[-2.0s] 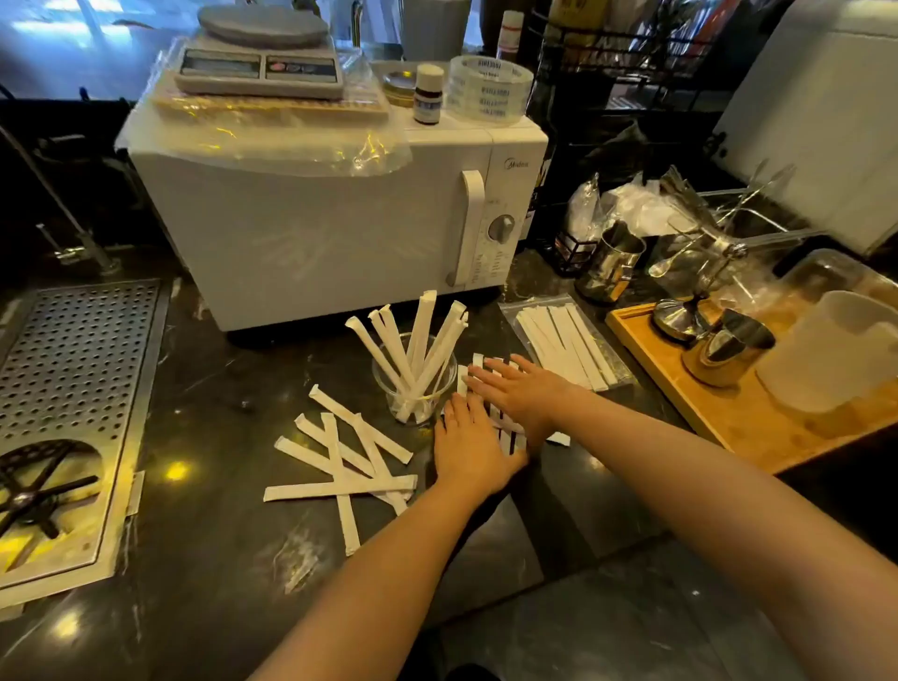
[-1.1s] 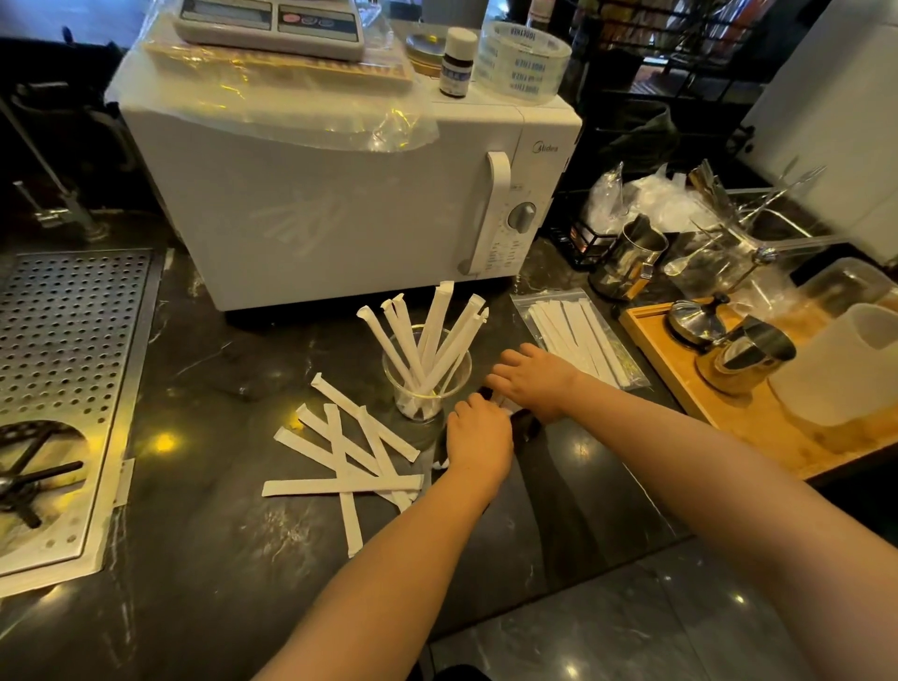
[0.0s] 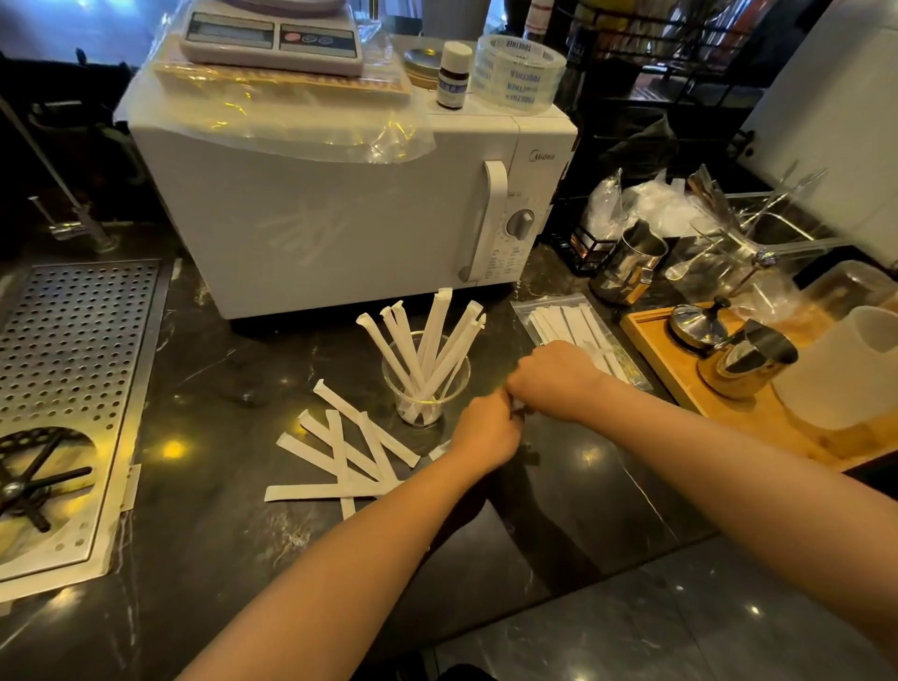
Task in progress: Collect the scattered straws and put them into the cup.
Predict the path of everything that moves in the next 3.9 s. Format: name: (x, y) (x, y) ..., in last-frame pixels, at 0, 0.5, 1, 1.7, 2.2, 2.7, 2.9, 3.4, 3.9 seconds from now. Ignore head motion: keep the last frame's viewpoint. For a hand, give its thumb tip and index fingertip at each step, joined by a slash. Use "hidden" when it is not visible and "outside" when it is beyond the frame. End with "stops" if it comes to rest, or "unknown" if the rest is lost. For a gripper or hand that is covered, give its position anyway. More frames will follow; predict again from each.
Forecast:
small bunch of paper-wrapped straws: (511, 407) (420, 401) (264, 421) (246, 478) (286, 487) (357, 469) (382, 459) (450, 400) (468, 380)
bunch of white paper-wrapped straws: (347, 462) (347, 462) (347, 462) (355, 470) (387, 464) (424, 468) (448, 439) (485, 373) (489, 370)
left hand: (518, 407)/(514, 404) (449, 404)/(466, 408) (298, 420)/(306, 441) (285, 455)/(291, 489) (320, 464)/(327, 487) (380, 446)/(395, 466) (403, 428)/(417, 459) (524, 412)/(468, 369) (506, 397)/(494, 358)
right hand: (519, 388)/(525, 386) (421, 389)/(398, 363) (279, 437)/(239, 353) (335, 495)/(356, 409) (372, 451)/(366, 439) (417, 469)/(412, 455) (427, 444)/(424, 435) (458, 379)/(437, 365) (469, 386)/(445, 360)

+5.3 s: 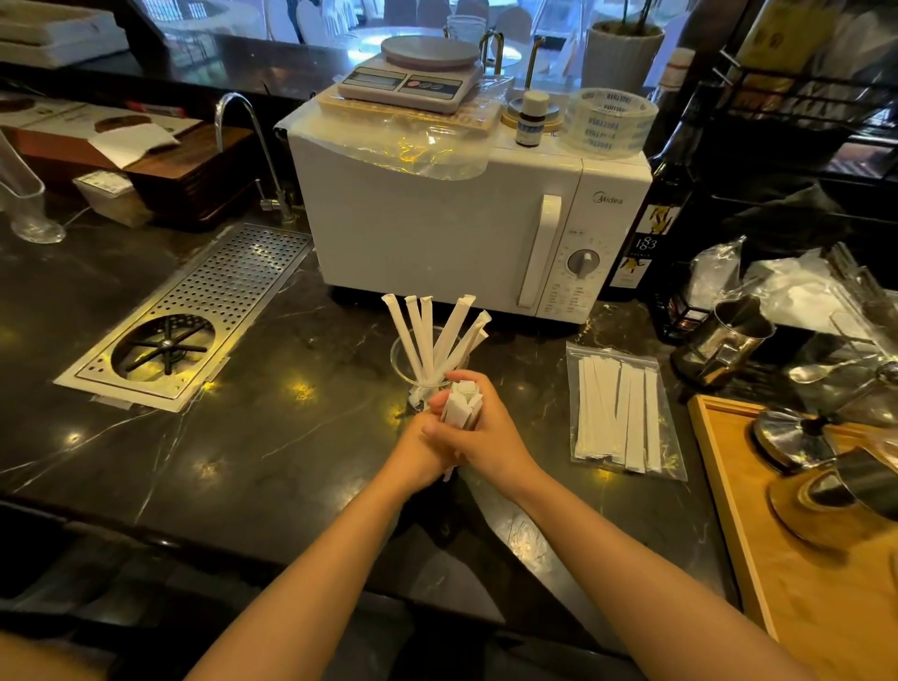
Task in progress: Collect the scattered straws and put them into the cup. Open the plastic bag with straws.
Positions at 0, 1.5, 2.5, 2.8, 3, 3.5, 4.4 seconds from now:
small bunch of paper-wrapped straws: (455, 414) (429, 322) (430, 356) (439, 354) stops
bunch of white paper-wrapped straws: (464, 413) (438, 323) (436, 359) (446, 358) stops
left hand: (448, 414)/(467, 403) (435, 324)/(441, 308) (417, 330)/(428, 304) (413, 303)/(439, 258) (465, 281)/(476, 229) (627, 347)/(636, 290) (594, 411)/(577, 397)
right hand: (419, 423)/(438, 375) (404, 267)/(405, 263) (402, 331)/(426, 284) (411, 307)/(434, 261) (450, 279)/(475, 229) (630, 345)/(672, 302) (653, 433)/(692, 419)

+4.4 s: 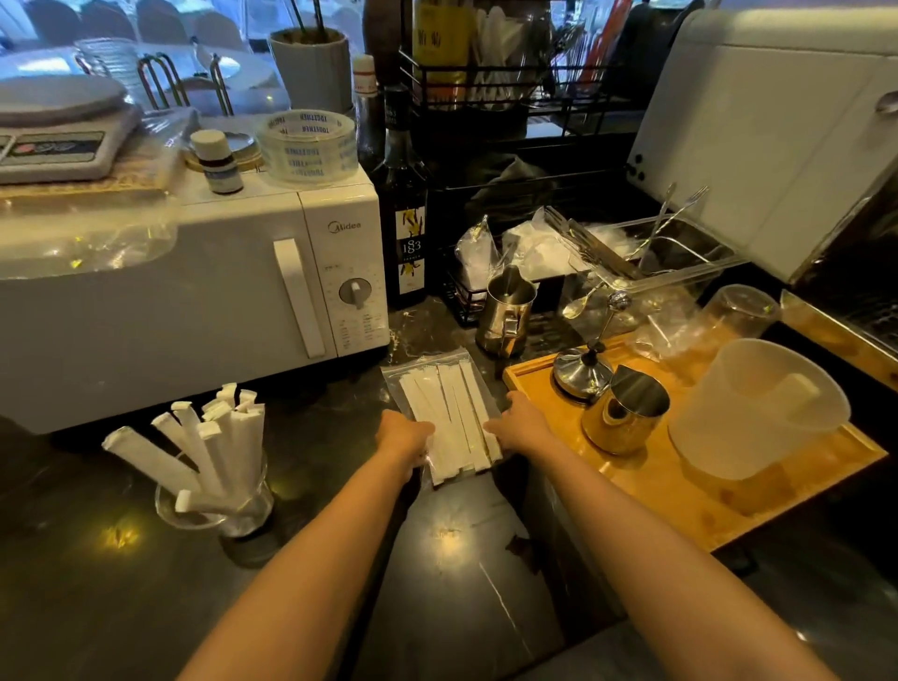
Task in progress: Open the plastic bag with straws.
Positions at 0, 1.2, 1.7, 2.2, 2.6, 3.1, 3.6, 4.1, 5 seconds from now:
clear plastic zip bag: (446, 416) (412, 431) (267, 502) (136, 582) (79, 627) outside outside outside outside
batch of flat white wrapped straws: (448, 420) (413, 443) (270, 522) (132, 606) (62, 662) outside outside outside outside
left hand: (428, 430)/(410, 421) (396, 450)/(392, 431) (248, 515)/(250, 483) (91, 573)/(101, 559) (22, 573)/(18, 575) outside outside outside outside
right hand: (484, 426)/(510, 394) (432, 434)/(431, 419) (298, 484)/(296, 478) (174, 529)/(178, 530) (83, 549)/(83, 548) outside outside outside outside

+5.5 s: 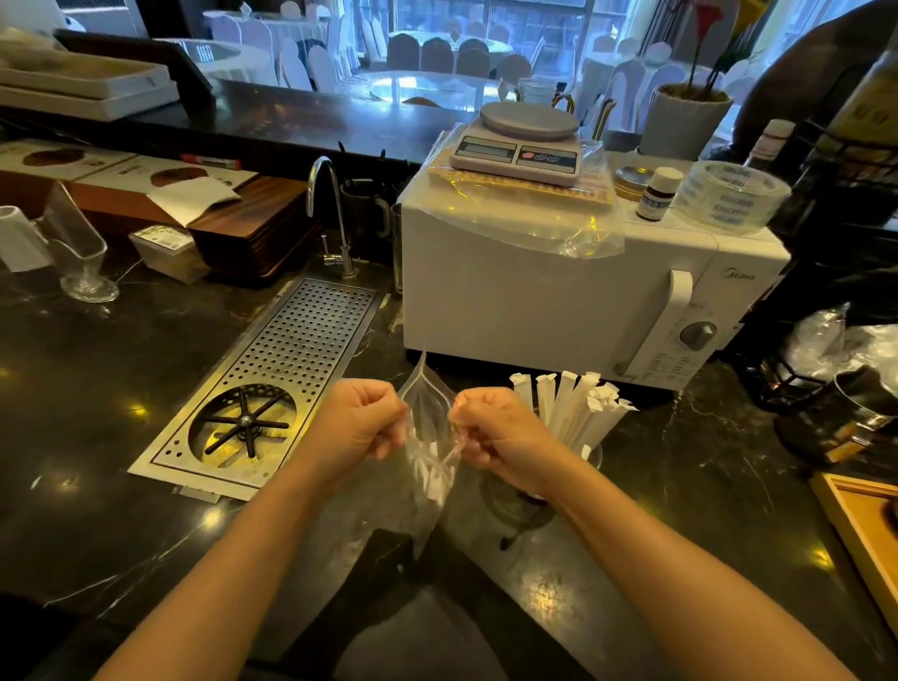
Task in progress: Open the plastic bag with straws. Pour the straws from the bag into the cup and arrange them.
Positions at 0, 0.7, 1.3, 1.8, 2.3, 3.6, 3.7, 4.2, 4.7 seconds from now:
clear plastic zip bag: (431, 456) (445, 452) (436, 434) (444, 426) (446, 437) (583, 337) (583, 338) (592, 341) (606, 286)
batch of flat white wrapped straws: (432, 480) (448, 456) (429, 450) (424, 429) (425, 420) (577, 327) (578, 328) (562, 414) (562, 414)
left hand: (405, 404)/(398, 433) (369, 389)/(368, 418) (451, 374)/(444, 395) (383, 347)/(375, 370) (433, 427)/(444, 397) (593, 349)/(594, 300) (595, 354)/(596, 304) (596, 354)/(611, 309) (586, 309)/(619, 279)
right hand: (448, 414)/(466, 433) (504, 416)/(529, 436) (457, 445)/(444, 378) (472, 458)/(456, 367) (477, 467)/(458, 394) (589, 358)/(609, 312) (588, 363)/(609, 316) (583, 362)/(614, 314) (600, 331)/(628, 282)

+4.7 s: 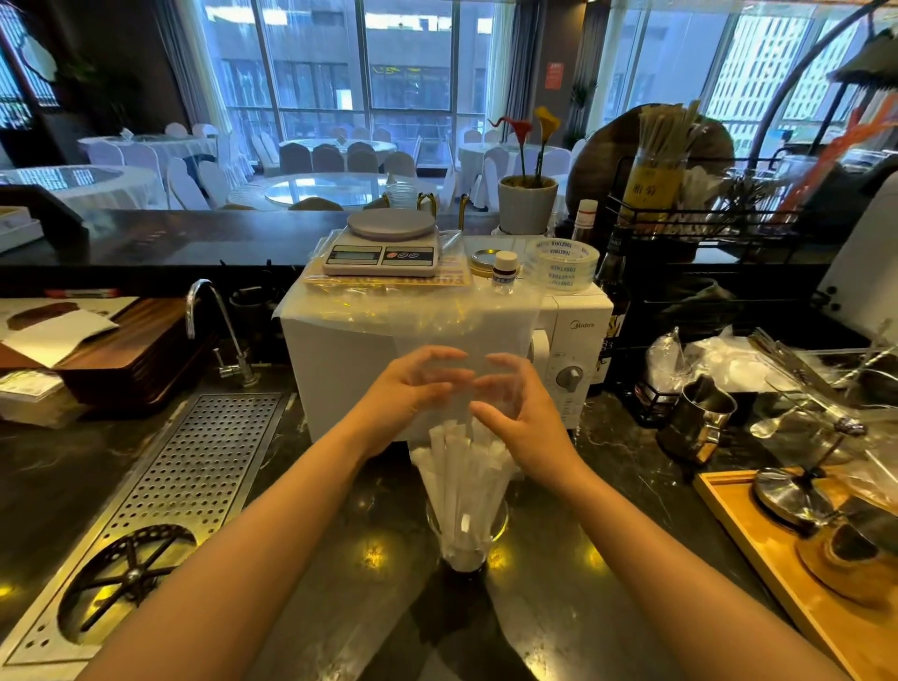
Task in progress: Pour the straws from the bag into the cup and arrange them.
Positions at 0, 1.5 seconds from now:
clear plastic zip bag: (463, 362) (651, 466)
left hand: (453, 385)/(471, 355) (614, 436)/(599, 422)
right hand: (467, 402)/(480, 356) (703, 461)/(700, 458)

